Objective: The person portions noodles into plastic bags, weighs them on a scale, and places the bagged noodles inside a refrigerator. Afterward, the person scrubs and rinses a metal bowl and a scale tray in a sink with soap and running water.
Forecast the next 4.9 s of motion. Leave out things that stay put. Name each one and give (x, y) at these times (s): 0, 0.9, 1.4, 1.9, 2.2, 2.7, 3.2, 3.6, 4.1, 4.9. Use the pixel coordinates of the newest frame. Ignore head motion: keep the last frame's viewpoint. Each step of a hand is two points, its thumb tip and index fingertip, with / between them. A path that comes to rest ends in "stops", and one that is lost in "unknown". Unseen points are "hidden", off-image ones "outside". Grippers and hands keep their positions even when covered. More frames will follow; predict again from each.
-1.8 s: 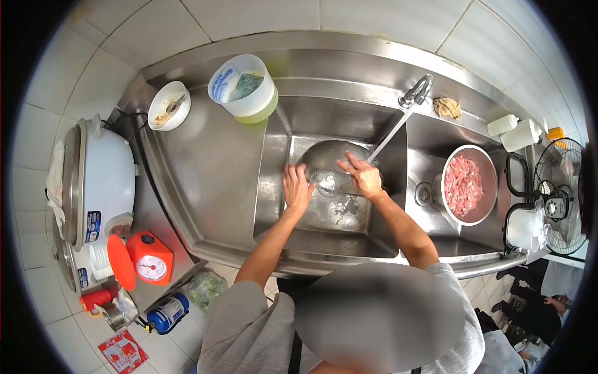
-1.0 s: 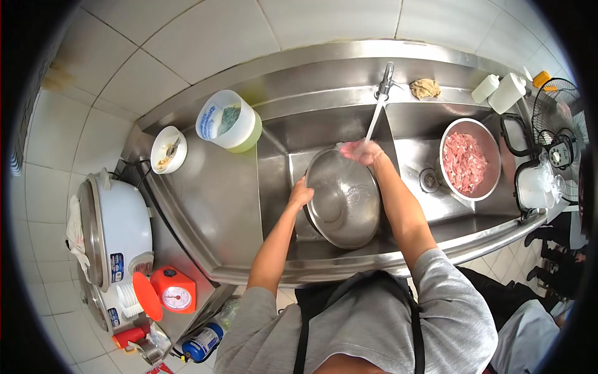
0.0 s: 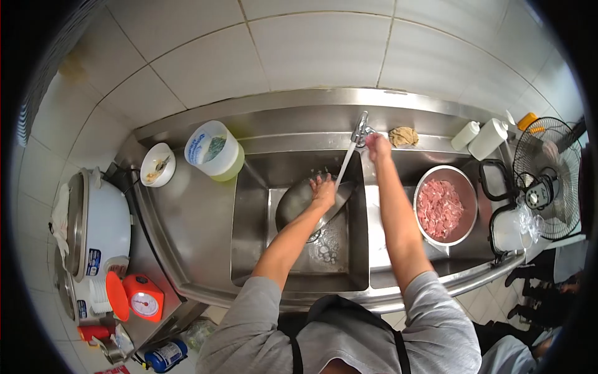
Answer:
large steel bowl: (306, 208) (296, 214) (283, 271) (294, 225) (228, 332) (224, 323) (206, 300) hidden hidden hidden
left hand: (334, 188)/(334, 178) (282, 232)/(296, 217) (251, 293)/(238, 275) (236, 344)/(228, 329) (233, 362)/(230, 355) outside (261, 367)/(262, 364) (222, 353)/(221, 347) (208, 335)/(206, 319) (182, 320)/(187, 316)
right hand: (375, 137)/(372, 136) (355, 206)/(339, 185) (322, 240)/(288, 236) (369, 254)/(373, 240) (262, 342)/(272, 334) (238, 321)/(244, 319) (216, 295)/(218, 293) (219, 346)/(224, 346) (207, 295)/(212, 298) (229, 240)/(230, 229)

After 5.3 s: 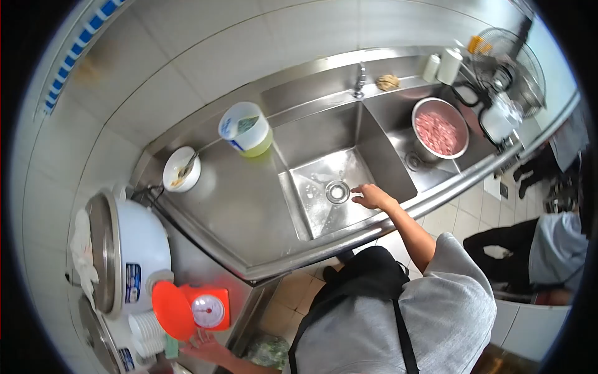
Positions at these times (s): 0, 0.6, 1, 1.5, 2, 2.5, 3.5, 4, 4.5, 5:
red plastic scale tray: (173, 310) (155, 319) (266, 207) (286, 161) (320, 160) (318, 156) (334, 143) (331, 153) (313, 172) (322, 177)
green scouring sponge: (247, 124) (247, 124) (236, 132) (248, 107) (326, 139) (333, 150) (362, 151) (363, 148) (316, 124) (229, 124)
left hand: (184, 345)/(185, 334) (160, 344)/(157, 337) (252, 226)/(243, 220) (268, 165)/(267, 163) (301, 153)/(300, 151) (303, 152)/(305, 153) (337, 153)/(329, 152) (327, 161)/(325, 159) (307, 178)/(307, 176) (318, 179)/(310, 170)
right hand: (352, 200)/(351, 192) (241, 124)/(238, 117) (244, 133)/(239, 126) (255, 109)/(250, 100) (324, 155)/(316, 144) (336, 155)/(333, 143) (358, 149)/(357, 144) (361, 134)/(357, 137) (314, 122)/(320, 119) (233, 128)/(230, 127)

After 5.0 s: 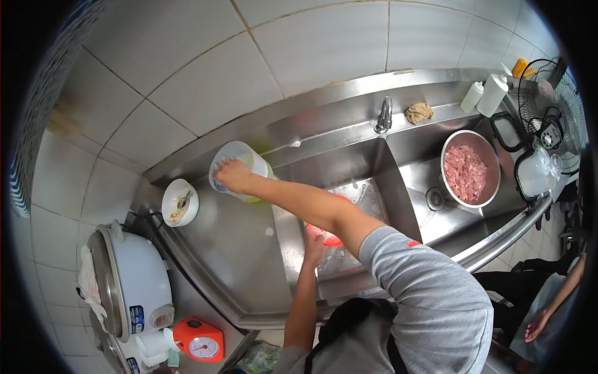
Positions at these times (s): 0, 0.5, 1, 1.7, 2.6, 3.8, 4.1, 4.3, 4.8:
red plastic scale tray: (327, 229) (360, 188) (371, 182) (352, 173) (367, 230) (359, 218) (360, 190) (369, 197) (366, 192)
green scouring sponge: (221, 170) (239, 170) stops
tan dishcloth: (419, 113) (419, 113) (419, 113) (419, 113) (347, 221) (363, 164) (366, 202) (381, 188) (384, 185)
left hand: (322, 234)/(315, 220) (343, 197)/(341, 185) (364, 179)/(358, 171) (370, 178)/(368, 172) (362, 225)/(359, 217) (349, 204)/(347, 201) (354, 184)/(354, 179) (363, 184)/(359, 177) (362, 176)/(350, 172)
right hand: (223, 181)/(220, 177) (393, 115)/(393, 112) (381, 144)/(378, 145) (359, 157)/(359, 164) (352, 205)/(348, 203) (364, 165)/(363, 162) (362, 207)/(359, 194) (368, 191)/(370, 179) (380, 189)/(379, 183)

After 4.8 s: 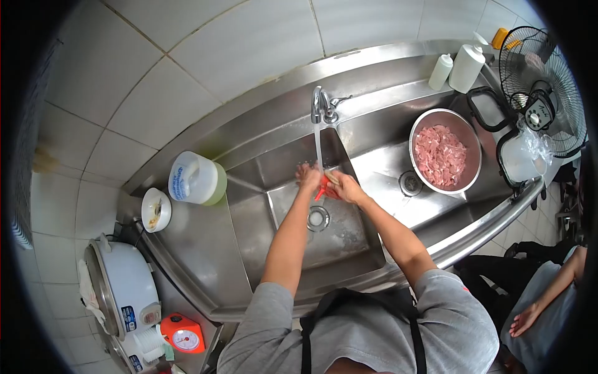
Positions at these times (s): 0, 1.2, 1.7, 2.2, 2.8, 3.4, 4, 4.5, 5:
red plastic scale tray: (322, 185) (317, 167) (313, 182) (291, 191) (202, 258) (194, 263) stops
tan dishcloth: (333, 179) (341, 200) (339, 212) (323, 173) (305, 185) (327, 165) (306, 163) (292, 214) (292, 243)
left hand: (317, 169)/(306, 165) (299, 160)/(300, 158) (290, 173)/(292, 173) (268, 216)/(268, 209) (217, 269)/(208, 257) (328, 162)/(324, 157) (311, 164)/(307, 160) (284, 192)/(301, 192) (317, 250)/(313, 256)
right hand: (328, 183)/(329, 177) (333, 188)/(334, 189) (332, 199)/(334, 199) (320, 171)/(323, 168) (308, 165)/(310, 163) (349, 93)/(350, 96) (335, 97)/(337, 92) (290, 199)/(298, 192) (289, 235)/(278, 232)

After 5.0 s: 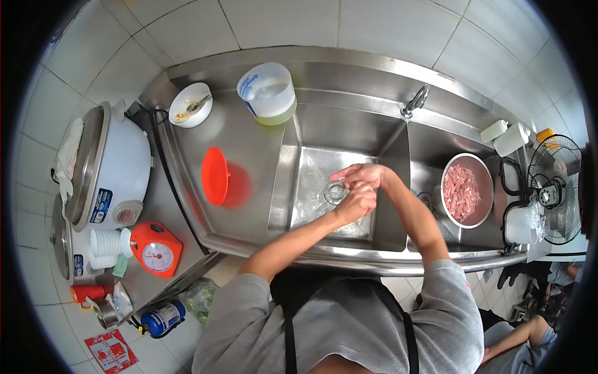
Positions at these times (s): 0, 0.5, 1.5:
red plastic scale tray: (215, 176) (215, 176) (293, 145)
tan dishcloth: (360, 189) (332, 198) (260, 150)
left hand: (369, 208)/(364, 212) (346, 206)/(348, 203) (265, 154)/(271, 142)
right hand: (345, 185)/(332, 179) (322, 183)/(323, 180) (273, 140)/(275, 123)

